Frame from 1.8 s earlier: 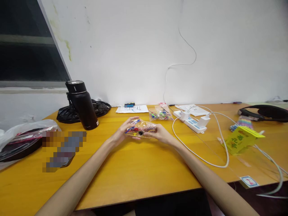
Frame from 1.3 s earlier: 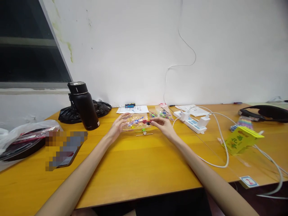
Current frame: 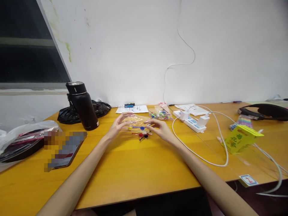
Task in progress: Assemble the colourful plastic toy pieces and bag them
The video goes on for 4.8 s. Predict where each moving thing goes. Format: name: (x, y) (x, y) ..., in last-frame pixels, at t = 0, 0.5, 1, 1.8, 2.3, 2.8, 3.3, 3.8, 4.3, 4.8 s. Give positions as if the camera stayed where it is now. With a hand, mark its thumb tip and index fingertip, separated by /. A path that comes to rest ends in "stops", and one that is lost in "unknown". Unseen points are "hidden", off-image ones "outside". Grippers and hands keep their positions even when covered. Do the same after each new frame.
clear plastic bag: (136, 122) (137, 126) (139, 128) (134, 123) (120, 120) (136, 124) (137, 126) (140, 122) (121, 112) (116, 118)
blue plastic arrow: (142, 128) (140, 134) hidden hidden (144, 137) (143, 150) stops
blue plastic disc: (142, 128) (140, 134) hidden hidden hidden (142, 149) stops
yellow plastic arrow spinner: (130, 128) (133, 131) (136, 129) (141, 122) (137, 138) stops
left hand: (130, 122)/(132, 114) (134, 125)/(136, 116) (133, 124)/(135, 116) (128, 122)/(129, 114) (116, 119)/(109, 113) (129, 120)/(129, 115) (127, 117)/(128, 119) (132, 127)/(132, 115) (117, 118)/(113, 112) (109, 122)/(108, 116)
right hand: (148, 127)/(144, 124) (144, 132)/(139, 129) (144, 137)/(139, 134) (150, 126)/(147, 124) (144, 139)/(141, 138) (150, 123)/(146, 122) (149, 124)/(147, 118) (151, 124)/(151, 112) (157, 119)/(156, 112) (149, 127)/(146, 126)

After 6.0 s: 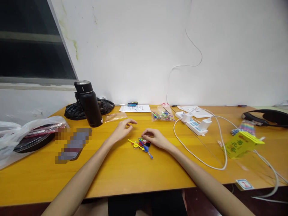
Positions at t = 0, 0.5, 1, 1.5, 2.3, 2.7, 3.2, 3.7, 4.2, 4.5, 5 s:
green plastic arrow: hidden (141, 138) (141, 127) (145, 131) (149, 131) (144, 125) (143, 126) (141, 127) (138, 129) stops
green plastic disc: hidden (141, 138) (141, 126) (144, 130) (141, 129) (129, 120) (132, 124) (149, 126) (161, 128) stops
left hand: (132, 126)/(137, 124) (141, 136)/(140, 136) (139, 125)/(137, 127) (144, 132)/(146, 128) (144, 130)/(145, 132) (129, 115)/(130, 119) (132, 118)/(136, 123) (141, 128)/(140, 131) (144, 139)/(142, 139) (145, 141)/(140, 143) (142, 139)/(140, 139)
right hand: (143, 137)/(142, 137) (144, 136)/(142, 135) (145, 130)/(143, 124) (145, 132)/(144, 127) (148, 129)/(147, 130) (145, 126)/(144, 125) (139, 123)/(137, 119) (138, 134)/(138, 130) (160, 128)/(164, 128) (155, 123)/(155, 124) (144, 138)/(144, 138)

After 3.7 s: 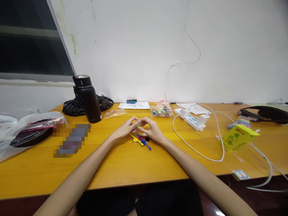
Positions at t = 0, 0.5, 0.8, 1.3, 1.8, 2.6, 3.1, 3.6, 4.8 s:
green plastic disc: (149, 120) (160, 123) stops
white plastic arrow: (144, 135) (144, 135) (144, 135) (142, 134) (140, 120) (140, 123) (141, 122) (140, 122) (143, 126)
white plastic disc: (144, 135) (144, 135) (144, 135) (143, 134) (140, 120) (140, 122) (142, 121) (139, 122) (142, 125)
left hand: (141, 122)/(140, 125) (143, 133)/(142, 133) (145, 135)/(139, 137) (142, 133)/(140, 134) (142, 121)/(143, 121) (141, 123)/(139, 121) (142, 122)/(141, 124) (141, 124)/(139, 124) (144, 128)/(141, 127)
right hand: (138, 128)/(138, 124) (160, 123)/(163, 124) (154, 119)/(155, 119) (144, 132)/(143, 133) (144, 122)/(142, 121) (143, 121)/(140, 119) (145, 118)/(142, 121) (139, 125)/(139, 120) (143, 122)/(142, 125)

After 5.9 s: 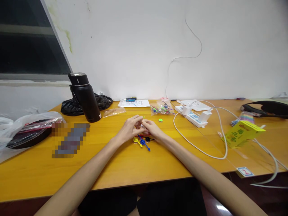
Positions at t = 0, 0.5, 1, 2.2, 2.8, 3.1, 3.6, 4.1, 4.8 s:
white plastic arrow: (149, 125) (154, 124) hidden (136, 119) stops
white plastic disc: hidden (129, 118) (119, 112) (157, 119) hidden hidden hidden hidden hidden
red plastic arrow: (142, 136) (142, 136) (142, 136) (142, 136) (144, 128) (140, 120) (144, 118) (145, 121) (143, 116)
red plastic disc: (141, 136) (141, 136) (141, 136) (141, 136) (141, 126) (141, 120) (144, 117) hidden hidden
left hand: (144, 127)/(140, 127) (134, 118)/(132, 117) (125, 109)/(123, 109) (142, 127)/(143, 127) (148, 131)/(147, 132) (142, 116)/(142, 119) (141, 116)/(141, 114) (145, 120)/(143, 122) (132, 109)/(129, 113)
right hand: (140, 121)/(142, 126) (149, 115)/(148, 117) (133, 116)/(131, 116) (154, 120)/(155, 118) (151, 118)/(150, 118) (145, 120)/(141, 118) (145, 119)/(141, 111) (145, 121)/(142, 120) (143, 115)/(142, 116)

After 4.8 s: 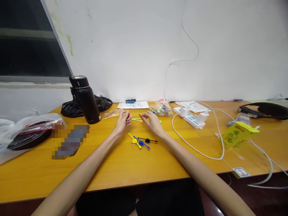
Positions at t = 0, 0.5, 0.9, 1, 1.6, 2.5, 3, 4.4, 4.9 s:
red plastic arrow: (142, 118) (133, 119) (135, 120) stops
red plastic disc: hidden (128, 115) (139, 119) (149, 115) (156, 117) (165, 121) stops
black plastic arrow: (148, 140) (148, 140) (148, 140) (148, 140) (148, 140) (141, 118) (143, 119) (137, 119) hidden
black plastic disc: (148, 141) (148, 141) (148, 141) (148, 141) (148, 141) (141, 119) (142, 119) (122, 113) (130, 118)
left hand: (130, 111)/(128, 115) (127, 109)/(128, 116) (136, 115)/(137, 121) unknown
right hand: (142, 117)/(141, 117) (134, 116)/(132, 116) (140, 121)/(140, 119) (148, 117)/(149, 116) (166, 115)/(170, 114) (143, 118)/(143, 117) (142, 119)/(143, 117) (138, 120)/(137, 120) (134, 120)/(131, 115)

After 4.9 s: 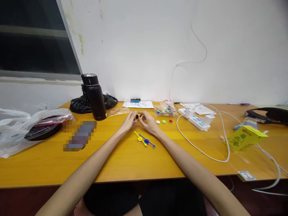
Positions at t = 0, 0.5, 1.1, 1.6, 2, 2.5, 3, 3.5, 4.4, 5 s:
black plastic disc: (137, 116) (141, 121) (158, 122) (170, 127) stops
blue plastic arrow: (147, 141) (147, 141) (147, 141) (147, 140) (148, 117) (142, 116) (143, 114) (143, 115) (146, 120) (151, 117)
blue plastic disc: (147, 141) (147, 141) (147, 141) (147, 128) (148, 118) (141, 117) hidden hidden hidden (136, 114)
left hand: (138, 111)/(137, 116) (144, 115)/(141, 120) (145, 119)/(144, 123) (149, 146)/(150, 144) (146, 121)/(147, 121) (142, 115)/(142, 114) (144, 117)/(143, 116) (146, 117)/(145, 115) (147, 117)/(146, 121) (138, 110)/(136, 115)
right hand: (140, 118)/(137, 114) (142, 124)/(140, 118) (158, 125)/(160, 124) (166, 126)/(171, 127) (149, 112)/(146, 116) (142, 120)/(144, 118) (141, 123)/(142, 116) (144, 120)/(145, 117) (146, 119)/(144, 118) (150, 114)/(149, 115)

